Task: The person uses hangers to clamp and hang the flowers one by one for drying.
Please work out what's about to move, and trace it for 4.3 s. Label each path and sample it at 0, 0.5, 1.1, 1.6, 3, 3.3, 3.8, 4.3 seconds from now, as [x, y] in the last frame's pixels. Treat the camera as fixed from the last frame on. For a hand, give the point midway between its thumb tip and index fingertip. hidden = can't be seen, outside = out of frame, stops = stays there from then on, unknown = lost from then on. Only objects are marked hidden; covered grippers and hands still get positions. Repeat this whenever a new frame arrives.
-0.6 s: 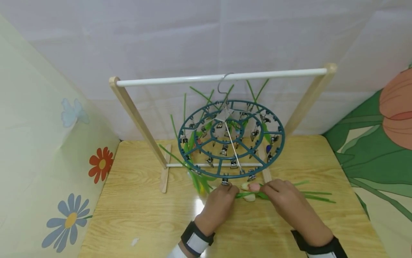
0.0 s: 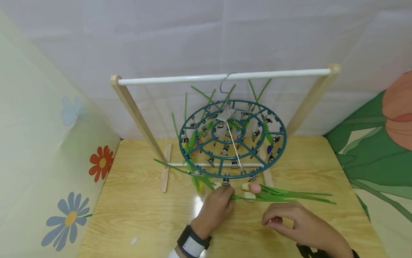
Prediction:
white tulip: [248, 199] [228, 197] [218, 191] [213, 186] [208, 183] [207, 183] [204, 183] [200, 180]
left hand: [239, 198] [235, 201] [231, 199] [230, 193] [227, 184] [222, 184] [217, 188] [205, 190]
right hand: [273, 221] [254, 195] [230, 180] [232, 185] [230, 182] [241, 195] [282, 189] [291, 189]

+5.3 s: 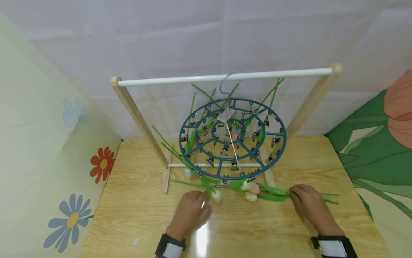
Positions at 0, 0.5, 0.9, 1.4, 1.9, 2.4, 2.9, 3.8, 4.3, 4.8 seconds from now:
white tulip: [279, 191] [274, 196] [265, 197] [257, 199] [251, 196] [248, 193] [234, 194] [217, 190] [207, 185] [207, 182]
left hand: [218, 202] [229, 209] [249, 211] [253, 207] [245, 201] [240, 200] [237, 201] [238, 195] [240, 192] [239, 190]
right hand: [298, 193] [295, 196] [285, 197] [273, 198] [260, 198] [270, 193] [256, 177] [243, 187] [237, 187] [235, 188]

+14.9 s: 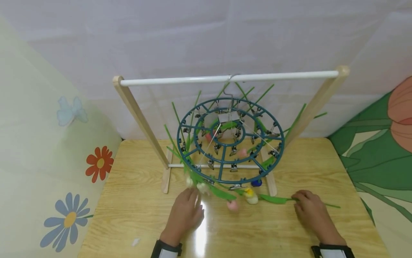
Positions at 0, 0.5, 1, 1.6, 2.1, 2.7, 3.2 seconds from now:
white tulip: [277, 200] [275, 203] [268, 206] [260, 204] [258, 197] [250, 196] [243, 188]
left hand: [208, 199] [218, 210] [245, 209] [256, 208] [252, 206] [248, 204] [245, 202]
right hand: [303, 202] [296, 205] [286, 203] [277, 203] [279, 209] [273, 175] [270, 175]

